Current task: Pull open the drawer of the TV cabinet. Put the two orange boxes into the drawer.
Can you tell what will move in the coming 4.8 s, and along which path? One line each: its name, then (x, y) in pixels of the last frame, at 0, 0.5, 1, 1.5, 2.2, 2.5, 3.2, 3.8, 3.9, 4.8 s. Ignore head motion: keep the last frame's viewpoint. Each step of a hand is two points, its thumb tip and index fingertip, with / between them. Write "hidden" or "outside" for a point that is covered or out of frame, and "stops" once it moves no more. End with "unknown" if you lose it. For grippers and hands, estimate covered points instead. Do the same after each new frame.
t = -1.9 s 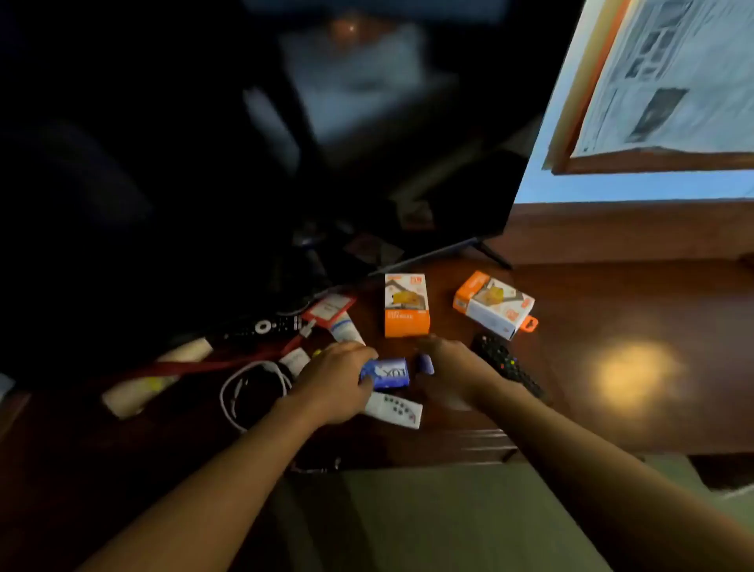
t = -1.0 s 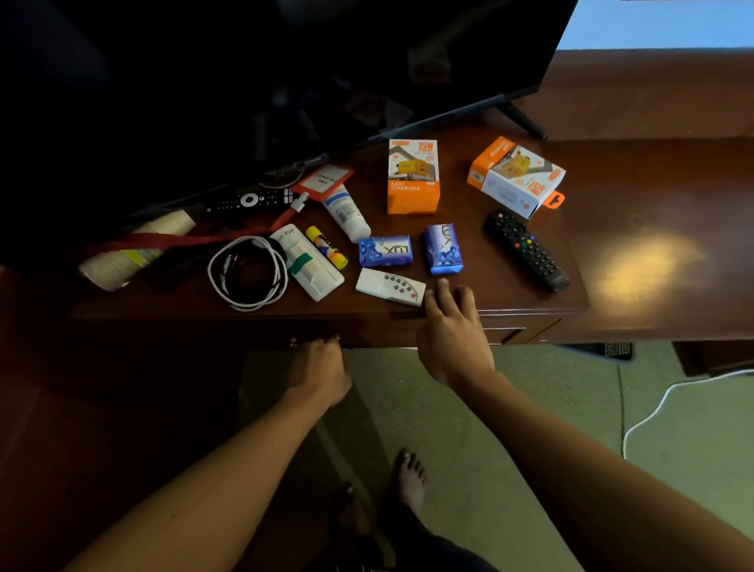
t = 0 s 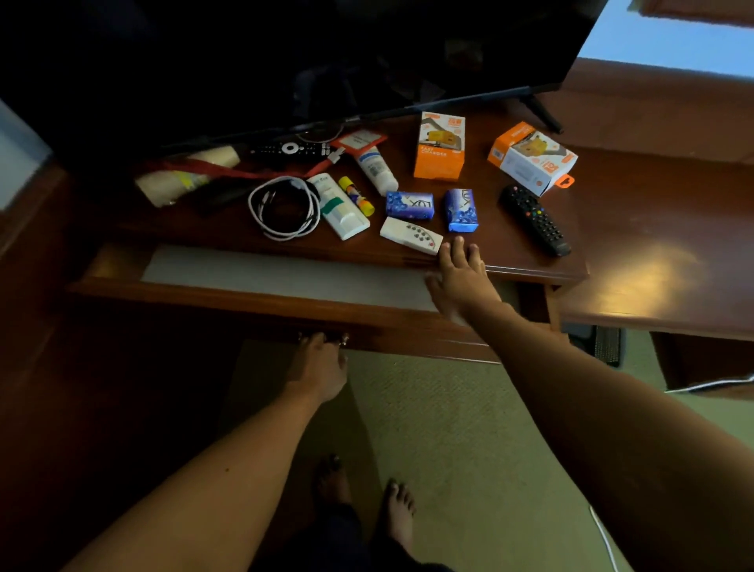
wooden drawer: (318, 301) (307, 327) (305, 331) (304, 342) (319, 341) stops
orange and white charger box: (533, 158) (533, 158) (533, 158) (533, 158) (533, 158) (533, 158) (533, 158) (530, 149) (530, 150) (532, 133)
left hand: (346, 351)/(340, 347) (341, 418)/(330, 397) (340, 441)/(329, 417) (336, 472)/(327, 444) (390, 422)/(374, 419) (422, 328)/(409, 320) (449, 194)/(444, 177) (478, 151)/(452, 129) (474, 149)/(452, 130) (472, 152)/(442, 114)
right hand: (428, 272)/(449, 242) (426, 283)/(446, 245) (428, 288)/(446, 248) (427, 296)/(447, 256) (445, 344)/(448, 310) (473, 312)/(476, 277) (522, 201)/(525, 190) (528, 170)/(533, 146) (533, 174)/(529, 144) (502, 125)/(538, 112)

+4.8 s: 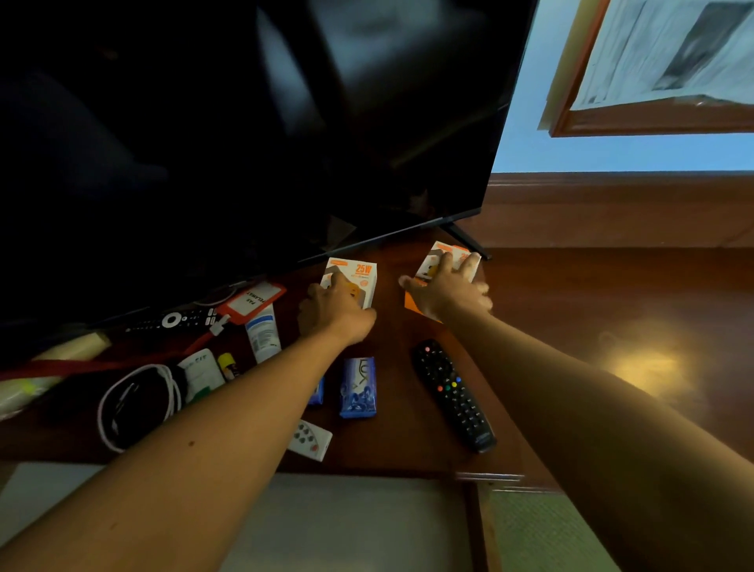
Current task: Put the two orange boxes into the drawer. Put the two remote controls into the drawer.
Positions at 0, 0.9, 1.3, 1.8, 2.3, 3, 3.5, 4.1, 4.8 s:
orange and white charger box: (348, 289) (302, 460) outside outside outside outside outside stops
orange and white charger box: (443, 278) (406, 487) outside outside outside outside stops
black remote with colored buttons: (452, 395) (452, 395) (452, 395) (452, 395) (452, 395) (452, 395) (452, 395) (451, 396) (419, 441)
small white remote: (303, 438) (303, 438) (303, 438) (303, 438) (303, 438) (303, 438) (303, 438) (294, 434) (286, 476)
left hand: (372, 311)/(335, 269) (336, 512)/(298, 441) outside outside/(324, 564) outside/(336, 550) outside/(357, 571) outside/(353, 535) (314, 431)/(254, 431) (308, 497)/(255, 455)
right hand: (404, 276)/(449, 251) (346, 528)/(429, 432) outside outside/(445, 564) outside/(414, 562) outside outside/(410, 531) (435, 430)/(448, 388) (408, 470)/(442, 430)

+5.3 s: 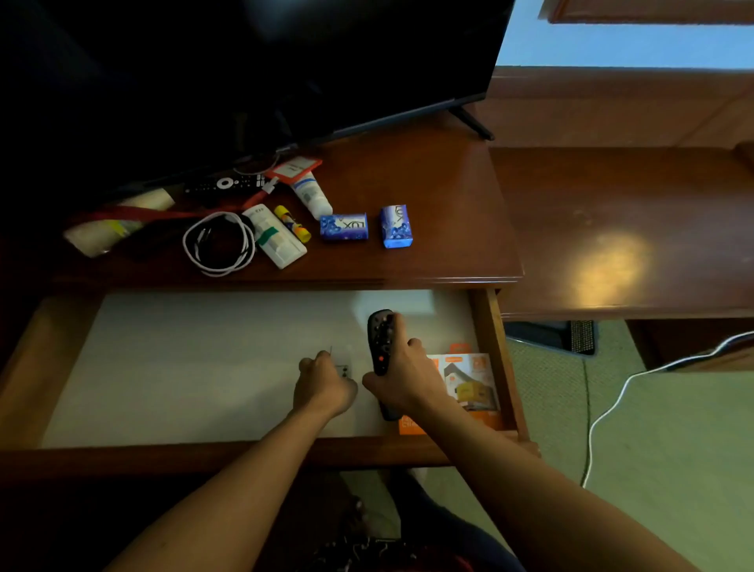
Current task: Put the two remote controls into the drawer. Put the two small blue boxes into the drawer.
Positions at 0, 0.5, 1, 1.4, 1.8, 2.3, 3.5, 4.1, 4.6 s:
black remote with colored buttons: (384, 360) (369, 355) (380, 392) stops
small white remote: (342, 369) (330, 379) (336, 385) (353, 402) (357, 410) stops
blue Lux soap box: (344, 226) (344, 226) (344, 226) (344, 226) (344, 226) (344, 226) (361, 236) (399, 311) (406, 318)
blue Lux soap box: (396, 225) (396, 225) (396, 225) (396, 225) (396, 225) (396, 225) (400, 233) (442, 304) (436, 314)
left hand: (352, 382)/(331, 363) (343, 389)/(323, 372) (347, 390)/(322, 370) (347, 403)/(339, 385) (352, 427)/(343, 388) (353, 356)/(346, 335) (361, 253)/(361, 213) (395, 326)/(401, 292) (403, 327)/(410, 309)
right hand: (368, 378)/(392, 316) (353, 365)/(365, 300) (362, 374)/(377, 339) (364, 369)/(379, 344) (365, 370)/(380, 342) (374, 328)/(380, 318) (390, 248)/(401, 224) (435, 323)/(448, 296) (451, 322)/(434, 309)

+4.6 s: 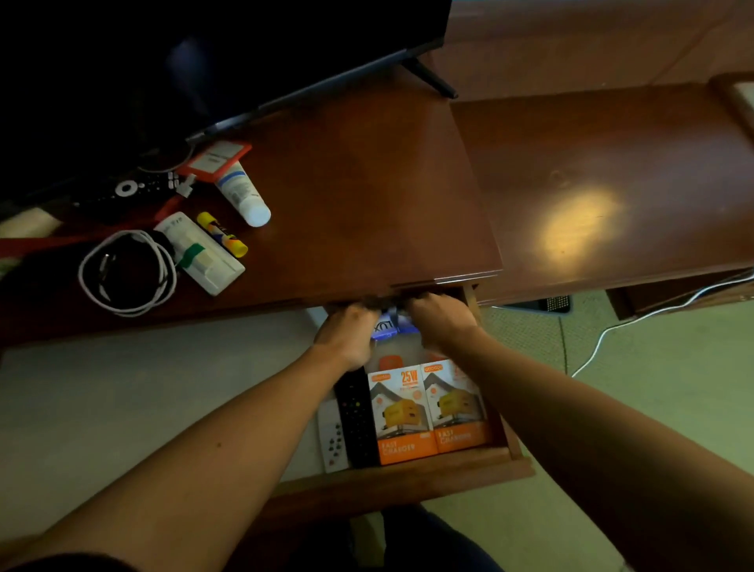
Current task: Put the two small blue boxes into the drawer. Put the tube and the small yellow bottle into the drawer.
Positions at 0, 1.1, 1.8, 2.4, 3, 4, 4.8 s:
blue Lux soap box: (377, 326) (388, 340) hidden hidden hidden (393, 336) (393, 336)
blue Lux soap box: (410, 321) (424, 334) (434, 332) stops
white tube-like item with green tape: (200, 252) (200, 252) (200, 252) (198, 251) (195, 244) (234, 336) (269, 433)
yellow glue stick: (222, 235) (222, 235) (222, 235) (230, 241) (254, 242) (297, 315) (304, 429)
left hand: (374, 339)/(380, 315) (376, 337)/(386, 318) (224, 292)/(212, 249) (220, 307)/(216, 268) (221, 248)/(200, 239) (259, 368)/(218, 328) (280, 455)/(255, 391)
right hand: (427, 326)/(407, 311) (418, 329)/(413, 319) (269, 287)/(267, 284) (226, 287)/(230, 241) (240, 262)/(243, 243) (283, 324)/(290, 306) (297, 419)/(298, 396)

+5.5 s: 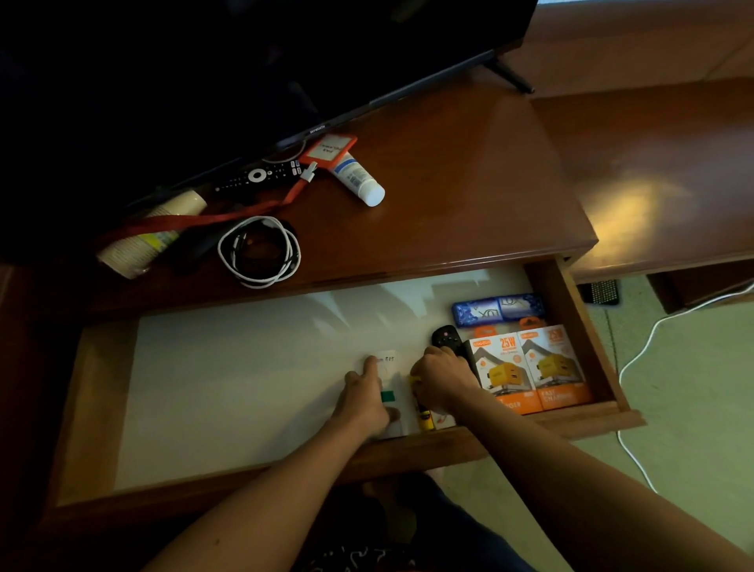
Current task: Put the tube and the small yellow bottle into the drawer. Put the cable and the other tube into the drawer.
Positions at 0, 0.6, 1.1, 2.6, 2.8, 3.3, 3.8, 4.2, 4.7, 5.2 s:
coiled black and white cable: (259, 251) (259, 251) (259, 251) (266, 251) (269, 256) (278, 267) (279, 285) (288, 358) (295, 366) (296, 360)
white tube with blue band: (358, 180) (358, 180) (358, 180) (362, 196) (367, 212) (370, 248) (349, 317) (349, 381) stops
left hand: (400, 410)/(376, 358) (407, 411)/(381, 358) (404, 411)/(381, 357) (302, 276)/(280, 271) (306, 274)/(286, 266) (317, 306)/(291, 284) (290, 305)/(292, 305) (291, 370)/(295, 370) (301, 379)/(303, 379) (305, 377)/(306, 377)
right hand: (417, 379)/(415, 372) (422, 385)/(420, 378) (418, 387)/(413, 372) (354, 220)/(371, 197) (363, 236)/(382, 207) (351, 274)/(382, 234) (336, 359)/(361, 293) (347, 414)/(360, 370) (343, 417)/(364, 362) (347, 419)/(366, 365)

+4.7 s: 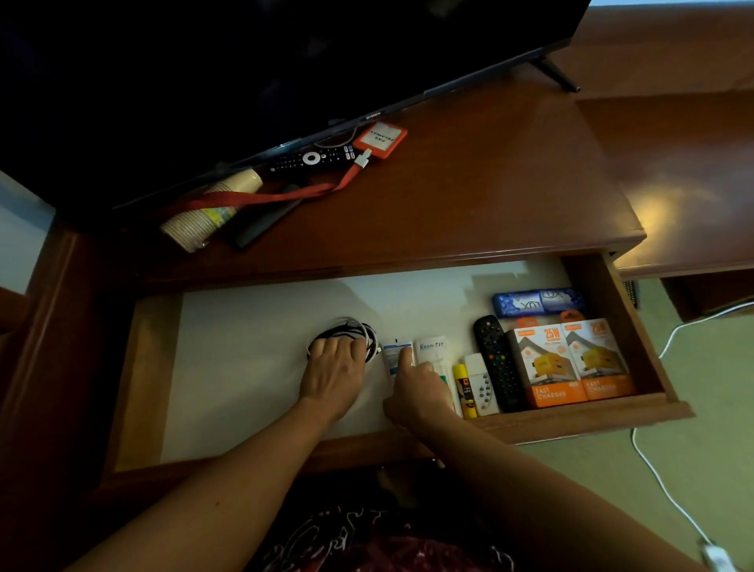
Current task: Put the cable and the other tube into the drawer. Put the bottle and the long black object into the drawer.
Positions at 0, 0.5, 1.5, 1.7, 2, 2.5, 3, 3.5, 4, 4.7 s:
coiled black and white cable: (344, 347) (345, 342) (354, 373) (357, 376) (359, 377) (363, 393) (365, 394) (359, 398) stops
white tube with blue band: (399, 368) (401, 366) (402, 378) (404, 384) stops
left hand: (351, 359)/(351, 360) (355, 357)/(354, 358) (381, 393)/(369, 382) (380, 363)/(373, 338) (388, 384)/(375, 344) (394, 401)/(383, 364) (383, 394)/(373, 353) (348, 373)/(342, 337) (235, 295)/(224, 255) (212, 236)/(178, 208)
right hand: (390, 399)/(410, 347) (394, 401)/(411, 350) (415, 381)/(422, 365) (423, 380)/(431, 370) (433, 381)/(443, 364) (433, 385)/(438, 371) (433, 388)/(439, 370) (404, 368)/(401, 340) (292, 284)/(296, 265) (214, 234)/(237, 219)

